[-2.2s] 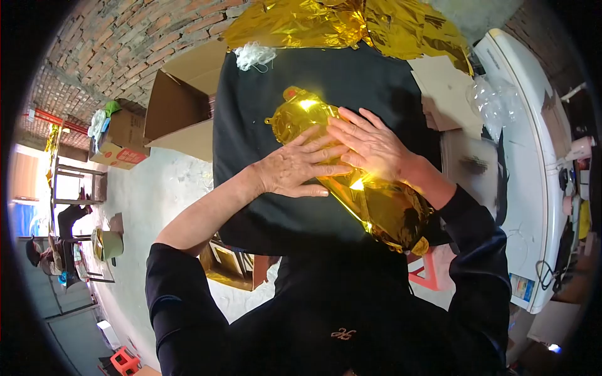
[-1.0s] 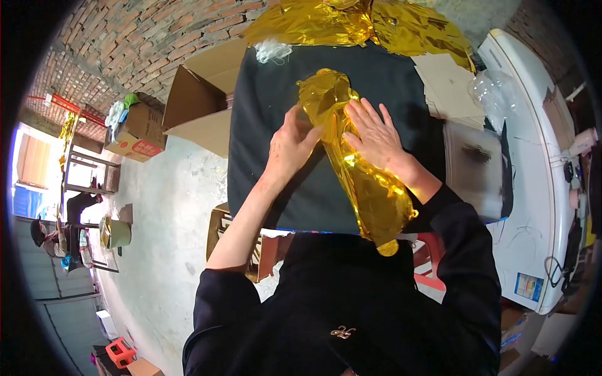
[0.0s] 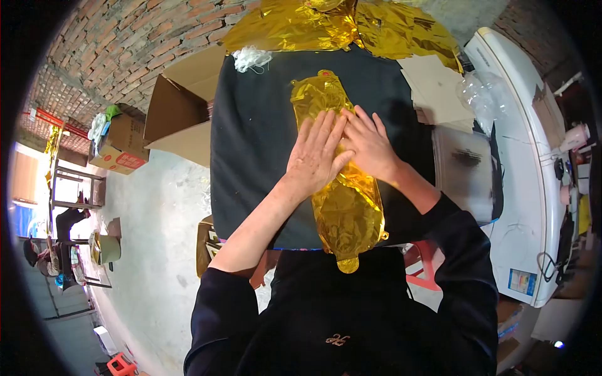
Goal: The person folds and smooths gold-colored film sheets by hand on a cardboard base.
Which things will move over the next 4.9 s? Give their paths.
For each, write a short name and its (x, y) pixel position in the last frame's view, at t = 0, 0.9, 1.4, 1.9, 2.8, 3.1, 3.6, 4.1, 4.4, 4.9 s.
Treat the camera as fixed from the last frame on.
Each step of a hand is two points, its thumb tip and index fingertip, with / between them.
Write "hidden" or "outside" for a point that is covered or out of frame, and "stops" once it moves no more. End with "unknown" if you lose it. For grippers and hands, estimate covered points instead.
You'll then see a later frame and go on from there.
left hand: (352, 154)/(343, 117) (355, 157)/(339, 114) (354, 159)/(340, 116) (355, 157)/(347, 124) (348, 154)/(348, 125) (347, 152)/(349, 125) (346, 151)/(346, 125) (345, 151)/(345, 124) (339, 152)/(341, 120) (333, 153)/(347, 119)
right hand: (345, 146)/(340, 123) (342, 96)/(340, 93) (338, 87)/(333, 85) (341, 96)/(337, 84) (347, 115)/(338, 88) (381, 228)/(367, 179) (377, 241)/(367, 205) (369, 193)/(358, 178) (365, 188)/(356, 176) (361, 188)/(351, 177)

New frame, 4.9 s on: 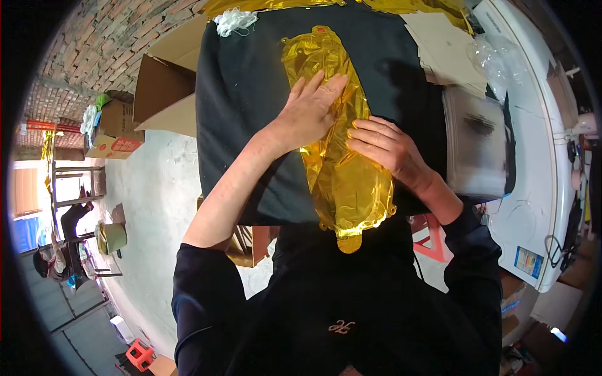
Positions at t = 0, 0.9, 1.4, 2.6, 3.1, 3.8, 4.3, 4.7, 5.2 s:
gold foil balloon sheet: (339, 136) (337, 141) (335, 139) (336, 139) (339, 144) (339, 136) (340, 140) (338, 137) (337, 95)
left hand: (331, 115)/(345, 76) (339, 123)/(348, 92) stops
right hand: (364, 154)/(352, 141) (370, 158)/(351, 137) (349, 156)/(337, 143) (367, 179)/(352, 167) (379, 200)/(370, 167) (378, 172)/(377, 160) (379, 161)/(368, 133) (362, 167)/(344, 158) (354, 121)/(344, 116)

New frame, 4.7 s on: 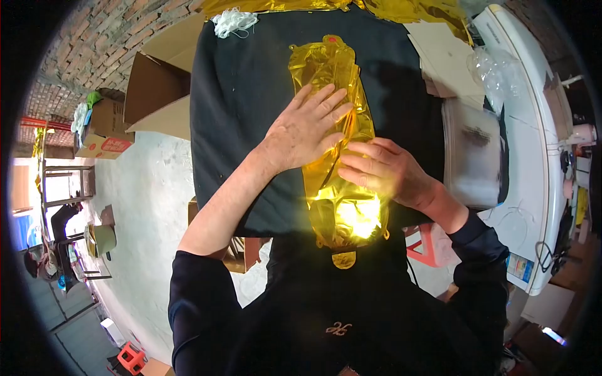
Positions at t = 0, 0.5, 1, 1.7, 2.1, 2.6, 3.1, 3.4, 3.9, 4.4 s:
gold foil balloon sheet: (339, 149) (338, 106) (337, 96) (336, 88) (335, 86) (330, 75) (329, 77) (328, 76) (328, 73) (325, 71)
left hand: (341, 135)/(349, 102) (335, 136)/(351, 106) (333, 130)/(347, 109) (297, 128)/(322, 107) (311, 154)/(307, 133) (310, 133)/(303, 130) (312, 133)/(300, 125) (311, 135)/(300, 122) (306, 128)/(298, 121) (304, 118)/(297, 115)
right hand: (362, 180)/(345, 171) (356, 133)/(344, 127) (355, 105)/(344, 107) (351, 93)/(346, 102) (352, 89)/(350, 100) (345, 75)/(350, 88) (341, 70)/(350, 80) (339, 69)/(347, 78) (337, 66)/(345, 72) (336, 62)/(341, 64)

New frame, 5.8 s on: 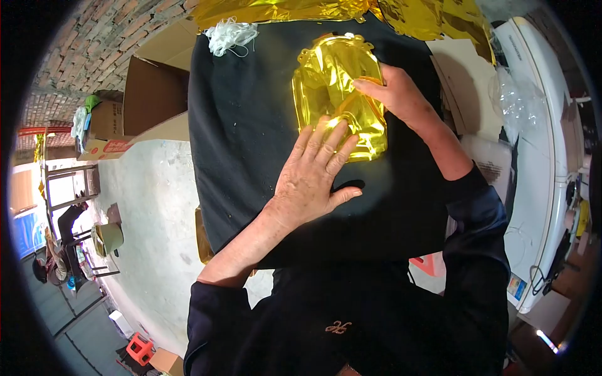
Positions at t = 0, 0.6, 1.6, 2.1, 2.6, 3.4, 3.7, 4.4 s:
left hand: (361, 194)/(354, 136) (360, 190)/(355, 136) (362, 141)/(359, 101) (353, 137)/(347, 101) stops
right hand: (353, 83)/(359, 80) (366, 120)/(368, 87) (354, 173)/(358, 127) (363, 147)/(355, 101) (354, 80)/(340, 48) (327, 73)/(337, 45) (336, 79)/(340, 65) (342, 79)/(341, 63)

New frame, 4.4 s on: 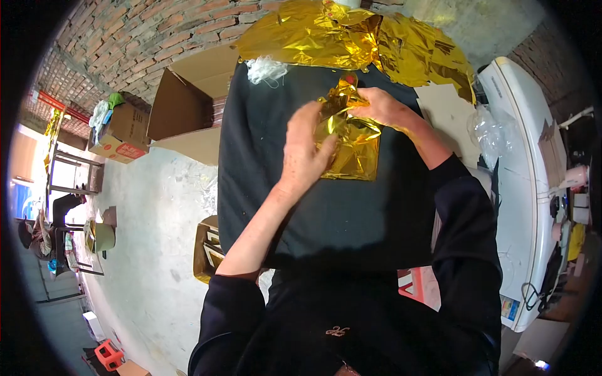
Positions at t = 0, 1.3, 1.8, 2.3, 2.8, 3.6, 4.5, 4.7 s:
gold foil balloon sheet: (348, 134) (344, 216) (343, 215) (339, 213) (339, 212) (342, 213) stops
left hand: (329, 138)/(318, 103) (313, 227)/(336, 215) (316, 236)/(347, 215) (317, 238)/(348, 218) (316, 239)/(348, 218) (332, 241)/(348, 201) (359, 196)/(364, 171) (358, 194)/(363, 170)
right hand: (347, 114)/(347, 103) (383, 229)/(381, 212) (377, 233)/(376, 214) (359, 249)/(367, 221) (338, 259)/(350, 223) (342, 256)/(349, 227) (334, 247)/(348, 214) (336, 241)/(350, 207)

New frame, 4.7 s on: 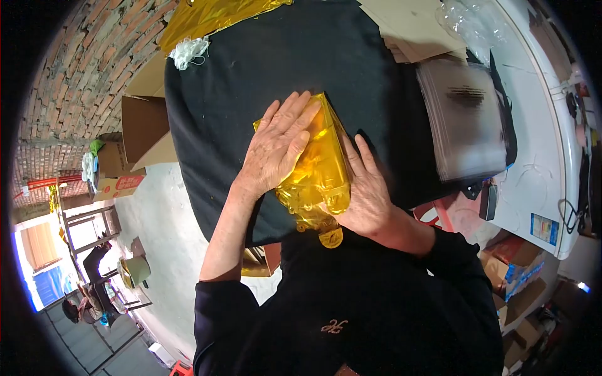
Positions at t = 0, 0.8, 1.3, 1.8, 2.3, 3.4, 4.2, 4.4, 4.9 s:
gold foil balloon sheet: (309, 160) (310, 160) (310, 159) (310, 161) (311, 162) (309, 169) (308, 170) (309, 172) (308, 175)
left hand: (310, 133)/(316, 103) (315, 138)/(324, 110) (318, 138)/(328, 113) (320, 138)/(331, 113) unknown
right hand: (313, 197)/(313, 152) (296, 199)/(295, 157) (291, 214)/(298, 173) (299, 212)/(298, 179) (296, 220)/(302, 175) (349, 191)/(341, 174) (326, 161)/(315, 150) (329, 153)/(313, 138) (330, 143)/(313, 134)

